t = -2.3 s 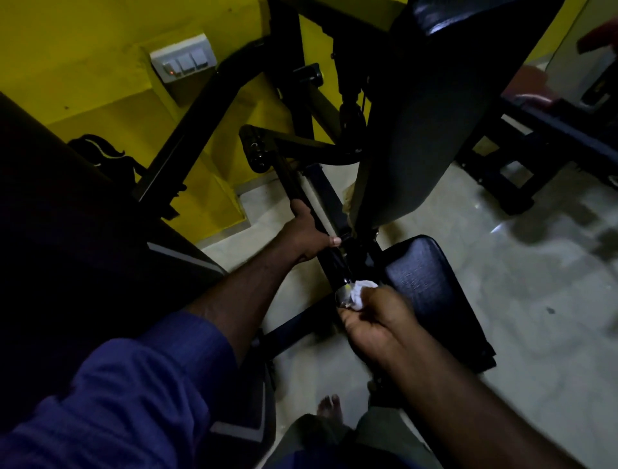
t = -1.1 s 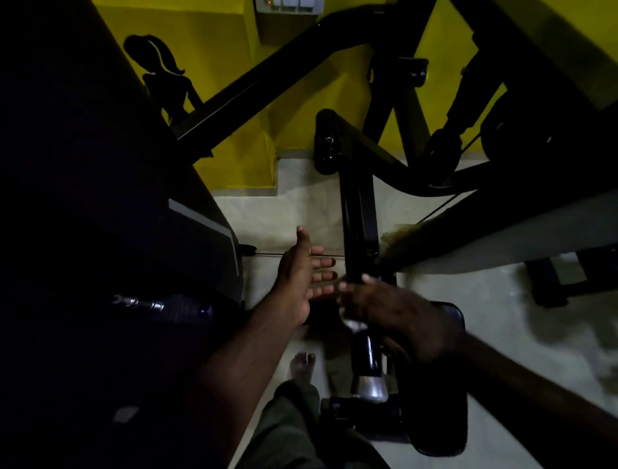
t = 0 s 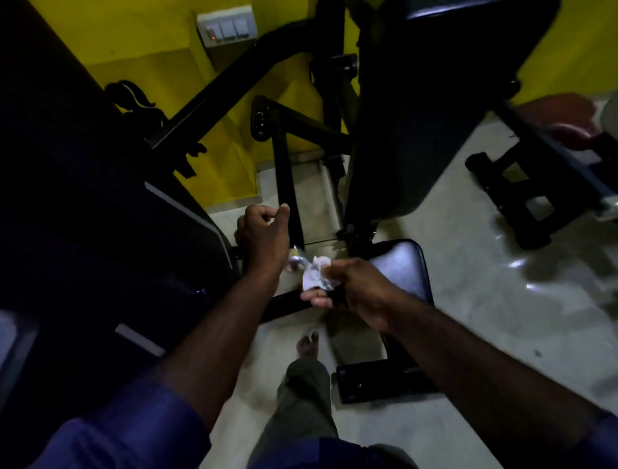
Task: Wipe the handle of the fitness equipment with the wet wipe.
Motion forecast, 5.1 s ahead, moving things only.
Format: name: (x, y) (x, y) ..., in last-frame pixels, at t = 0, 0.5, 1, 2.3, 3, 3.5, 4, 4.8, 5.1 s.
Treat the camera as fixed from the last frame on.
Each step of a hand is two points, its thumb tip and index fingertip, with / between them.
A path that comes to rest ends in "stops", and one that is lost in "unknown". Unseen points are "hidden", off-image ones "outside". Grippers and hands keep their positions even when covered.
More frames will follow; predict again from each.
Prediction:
white wet wipe: (317, 275) outside outside (513, 106) (523, 95) (493, 119) (499, 121) (553, 136) (553, 143)
left hand: (290, 205)/(283, 218) outside/(557, 268) outside/(611, 207) (541, 157)/(541, 157) (550, 163)/(552, 152) (549, 164)/(544, 159) (565, 154)/(549, 159) (586, 189)/(572, 183) (576, 193)/(579, 178)
right hand: (334, 269)/(315, 269) outside outside (532, 114)/(515, 117) (537, 113)/(522, 100) (514, 121)/(490, 127) (514, 123)/(506, 120) (572, 131)/(556, 136) (561, 134)/(534, 146)

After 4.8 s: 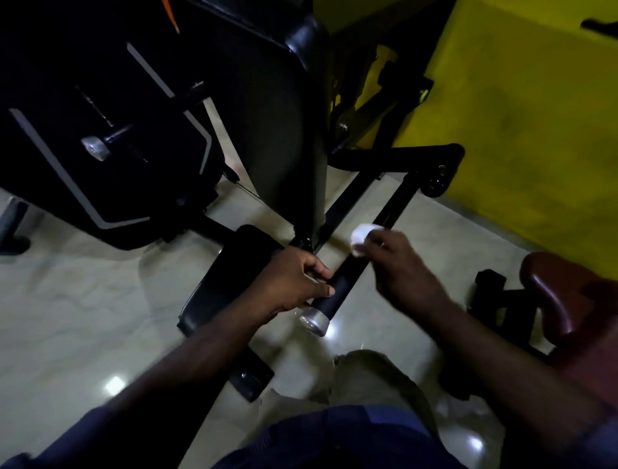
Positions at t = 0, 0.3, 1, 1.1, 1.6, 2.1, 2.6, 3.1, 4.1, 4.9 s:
white wet wipe: (364, 236) (358, 241) (344, 252) (359, 239) (289, 318) (289, 318) (331, 313) (304, 304) (313, 297) (357, 259)
left hand: (328, 295)/(327, 282) (325, 294)/(329, 280) (308, 327)/(302, 316) (300, 332)/(297, 321) (256, 320)/(267, 312) (258, 315)/(264, 312) (279, 301)/(287, 299) (261, 297)/(267, 300) (318, 335)/(308, 313) (333, 301)/(330, 274)
right hand: (386, 247)/(366, 238) (380, 244)/(361, 237) (393, 259)/(354, 244) (393, 267)/(358, 245) (337, 329)/(301, 324) (316, 338)/(301, 340) (321, 335)/(331, 315) (290, 342)/(292, 319) (329, 311)/(315, 303) (368, 262)/(359, 258)

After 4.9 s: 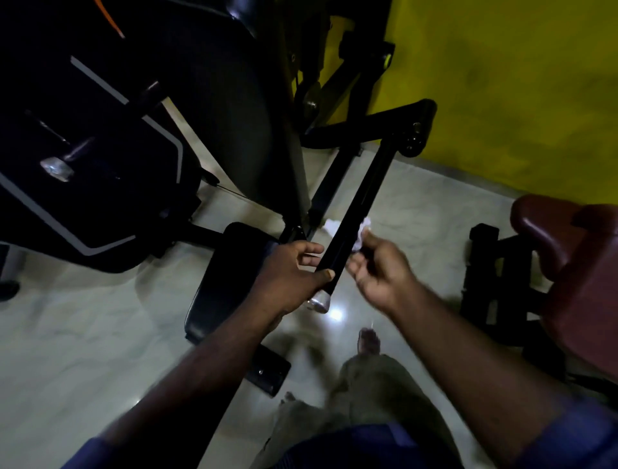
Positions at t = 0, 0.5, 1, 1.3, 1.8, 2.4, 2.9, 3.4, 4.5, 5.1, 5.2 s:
white wet wipe: (348, 231) (376, 159) (375, 139) (327, 226) (300, 268) (300, 281) (316, 308) (322, 305) outside outside outside
left hand: (330, 277)/(322, 251) (367, 214)/(350, 193) (352, 224)/(344, 226) (328, 253)/(326, 264) (271, 283)/(279, 288) (285, 271)/(285, 269) (285, 306)/(301, 308) (312, 297)/(318, 297) outside outside (587, 460)/(596, 462)
right hand: (358, 233)/(349, 231) (386, 152)/(372, 157) (393, 159)/(378, 139) (365, 220)/(339, 217) (311, 296)/(305, 298) (302, 311)/(291, 296) (326, 300)/(317, 302) (313, 299)/(320, 303) outside outside outside

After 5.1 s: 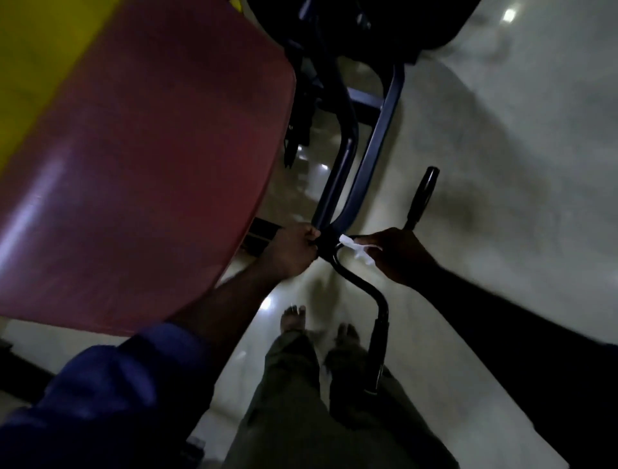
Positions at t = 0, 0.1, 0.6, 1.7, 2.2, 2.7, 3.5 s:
white wet wipe: (356, 250) (341, 258) (341, 268) (379, 346) (377, 363) (380, 327) (373, 387)
left hand: (311, 253)/(315, 242) (309, 269)/(314, 253) (312, 288)/(313, 248) (339, 306)/(362, 273) (335, 306)/(366, 272) stops
right hand: (367, 248)/(348, 245) (359, 264)/(338, 255) (340, 266)/(352, 272) (376, 347)/(379, 349) (375, 360)/(389, 341) (371, 319)/(369, 337) (349, 371)/(349, 384)

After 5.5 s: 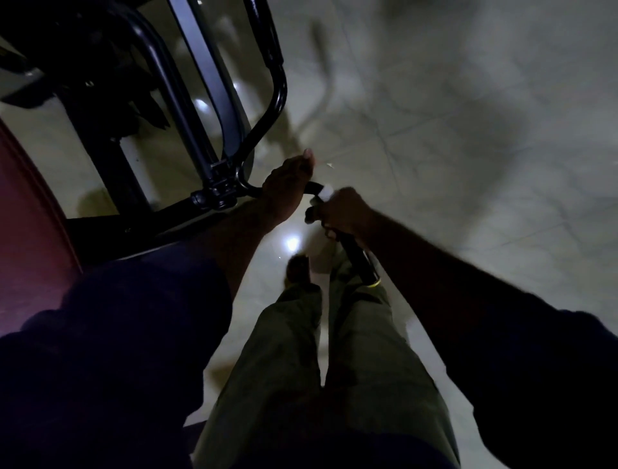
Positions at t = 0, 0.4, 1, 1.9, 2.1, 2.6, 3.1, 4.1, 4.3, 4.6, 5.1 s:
white wet wipe: (325, 193) (363, 245) (368, 254) (329, 212) (321, 182) (253, 153) (270, 131) (252, 147) (281, 101) (258, 30) (254, 18)
right hand: (312, 224)/(317, 221) (339, 264)/(351, 267) (330, 263)/(348, 258) (309, 229)/(318, 238) (298, 186)/(312, 197) (291, 138)/(267, 132) (289, 150)/(258, 116) (263, 119)/(262, 119) (274, 79)/(270, 82) (260, 31)/(251, 28) (252, 18)/(248, 12)

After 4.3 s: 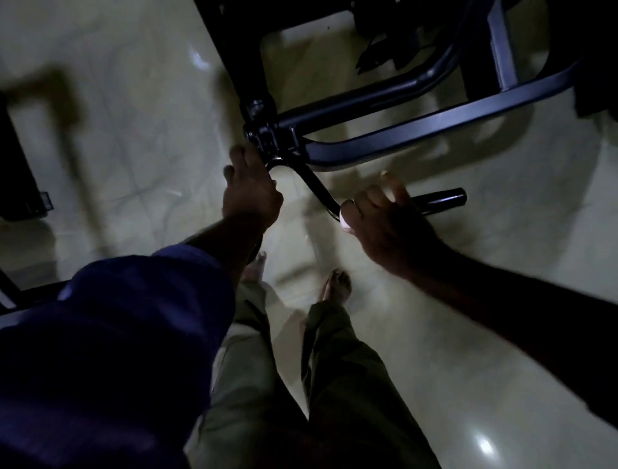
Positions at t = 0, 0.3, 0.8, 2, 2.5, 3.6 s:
white wet wipe: (344, 219) (409, 205) (420, 202) (461, 196) (468, 201) hidden
left hand: (274, 185)/(256, 145) (335, 209)/(336, 195) (359, 163)/(336, 167) (358, 165)/(337, 174) (357, 139)/(344, 178) (357, 140)/(336, 171)
right hand: (364, 215)/(363, 210) (406, 208)/(413, 196) (419, 202)/(426, 195) (441, 179)/(438, 182) (434, 168)/(435, 193) (369, 199)/(374, 196)

